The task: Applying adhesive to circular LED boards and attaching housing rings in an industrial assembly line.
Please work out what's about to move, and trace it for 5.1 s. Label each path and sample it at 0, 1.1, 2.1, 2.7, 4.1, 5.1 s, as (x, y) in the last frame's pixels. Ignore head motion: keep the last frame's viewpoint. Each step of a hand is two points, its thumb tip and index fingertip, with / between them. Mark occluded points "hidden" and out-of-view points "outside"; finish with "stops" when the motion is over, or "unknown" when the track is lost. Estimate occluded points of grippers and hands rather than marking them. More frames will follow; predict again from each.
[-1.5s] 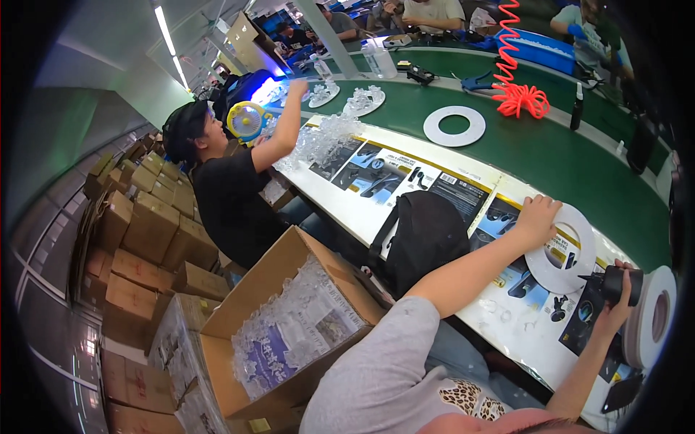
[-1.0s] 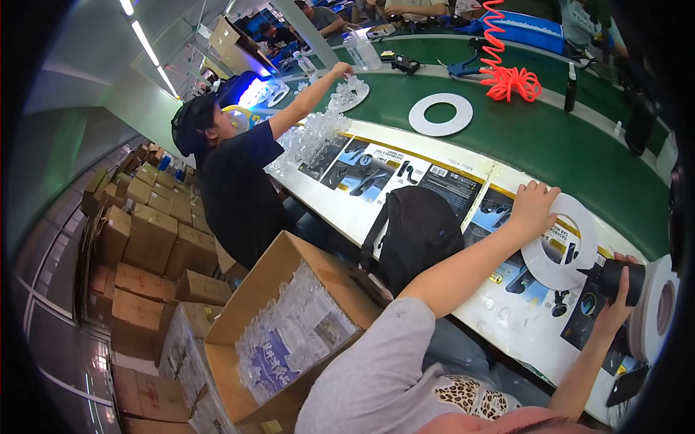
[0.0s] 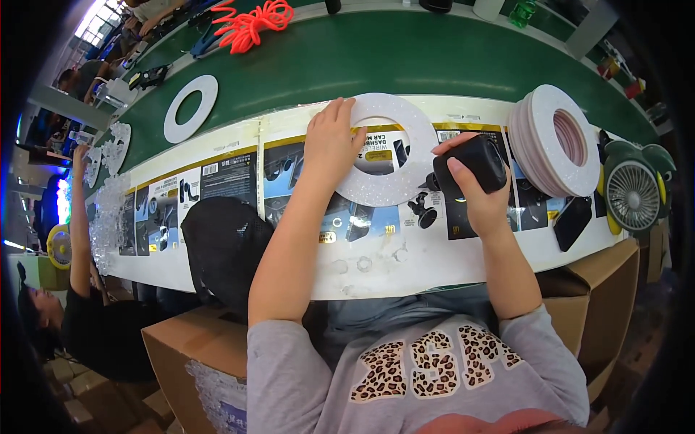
black glue bottle: (470, 167) (465, 163) (484, 149) (486, 157) (476, 153) (486, 148)
right hand: (450, 164)/(450, 146) (449, 159)/(447, 145) (471, 140)/(470, 127) (477, 142)/(478, 129) (458, 142)/(458, 134) (483, 133)/(479, 122)

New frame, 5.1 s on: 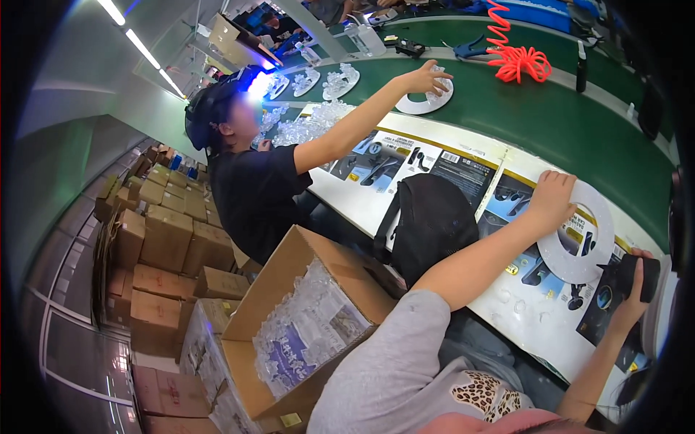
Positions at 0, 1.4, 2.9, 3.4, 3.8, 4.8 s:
white ring board: (576, 232) (583, 233) (578, 251) stops
left hand: (572, 207)/(572, 178) (575, 215)/(583, 184) (573, 218)/(582, 202) unknown
right hand: (639, 264)/(640, 254) (647, 266)/(649, 251) (629, 266)/(626, 257) (629, 264)/(626, 256) (630, 262)/(625, 257) (641, 258)/(639, 251)

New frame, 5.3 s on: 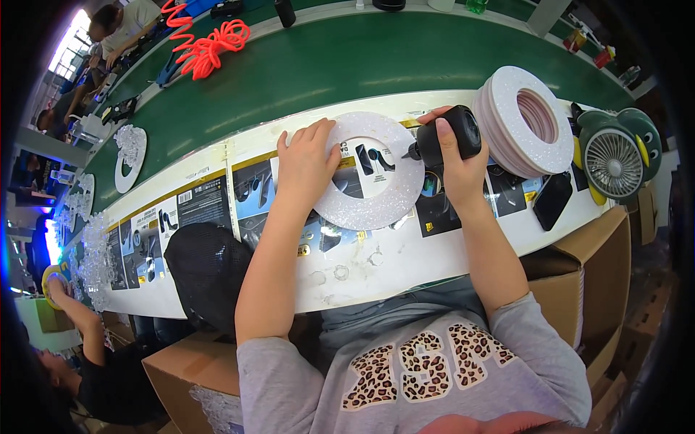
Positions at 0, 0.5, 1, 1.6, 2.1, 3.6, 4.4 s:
black glue bottle: (447, 138) (445, 138) (468, 132) (462, 131) (460, 132) (442, 144) (432, 148)
white ring board: (364, 169) (363, 169) (364, 169) (364, 170) (364, 170) (343, 160) (341, 160)
right hand: (440, 120)/(430, 118) (437, 120)/(428, 118) (461, 114)/(451, 112) (452, 113)/(444, 113) (451, 115)/(442, 119) (425, 141)/(425, 128) (415, 144)/(410, 135)

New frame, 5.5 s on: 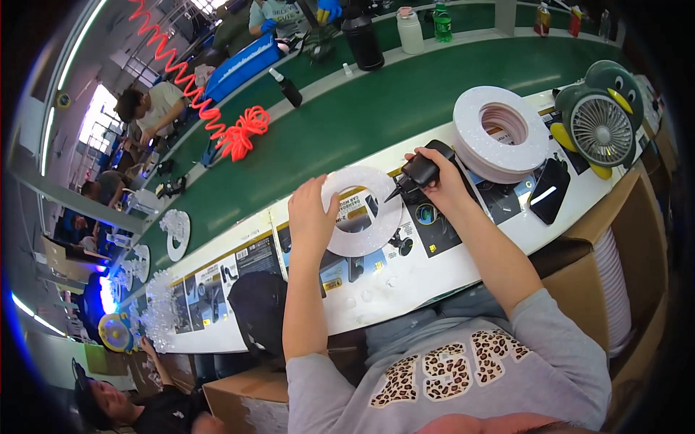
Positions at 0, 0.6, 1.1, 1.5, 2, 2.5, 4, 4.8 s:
black glue bottle: (424, 168) (417, 165) (419, 163) (394, 170) (408, 163) (415, 164) (419, 152) (420, 167)
white ring board: (356, 209) (348, 210) (307, 133) (291, 142) stops
white ring board: (501, 127) (501, 127) (501, 127) (501, 127) (496, 123) (326, 96) (381, 200) (382, 199)
left hand: (337, 197)/(323, 177) (369, 255)/(362, 227) (301, 165)/(292, 142) (491, 163)/(488, 116) (505, 171)/(511, 136) (350, 152)/(335, 117) (363, 202)/(347, 179) (355, 198)/(345, 179)
right hand: (421, 150)/(416, 152) (430, 140)/(419, 145) (428, 141)/(418, 145) (446, 142)/(429, 131) (424, 158)/(420, 143) (420, 145)/(414, 150) (420, 146)/(420, 133) (403, 172)/(414, 158)

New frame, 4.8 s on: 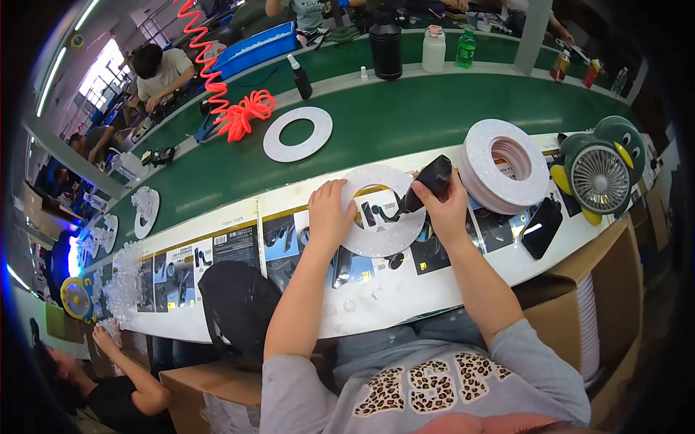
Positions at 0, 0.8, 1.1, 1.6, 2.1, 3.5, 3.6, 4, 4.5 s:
black glue bottle: (428, 183) (427, 198) (427, 201) (418, 211) stops
white ring board: (378, 209) (382, 219) (382, 218) (374, 216) (374, 216) (364, 211) stops
right hand: (411, 186)/(423, 173) (423, 203)/(419, 170) (416, 208)/(415, 179) (409, 218)/(405, 192) (405, 219)/(400, 194) stops

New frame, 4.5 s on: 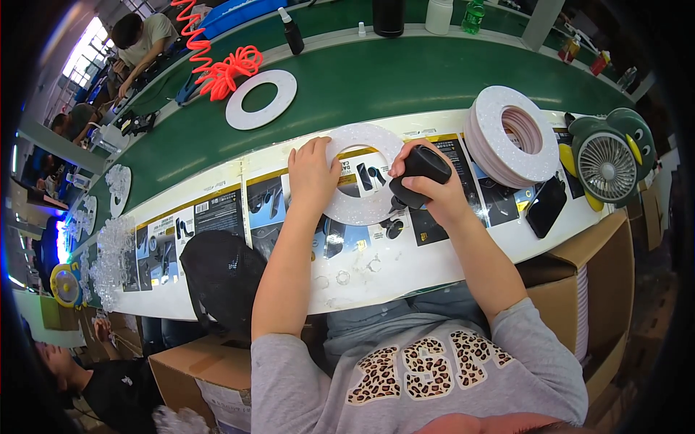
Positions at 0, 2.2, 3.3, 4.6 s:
black glue bottle: (419, 177) (434, 162) (432, 163) (442, 157)
white ring board: (361, 173) (366, 180) (358, 175) (366, 192)
left hand: (334, 160)/(328, 141) (340, 164)/(335, 142) (330, 161)/(324, 141) (349, 170)/(347, 141)
right hand: (409, 186)/(403, 159) (422, 165)/(424, 138) (423, 168)/(419, 140) (433, 160)/(435, 132)

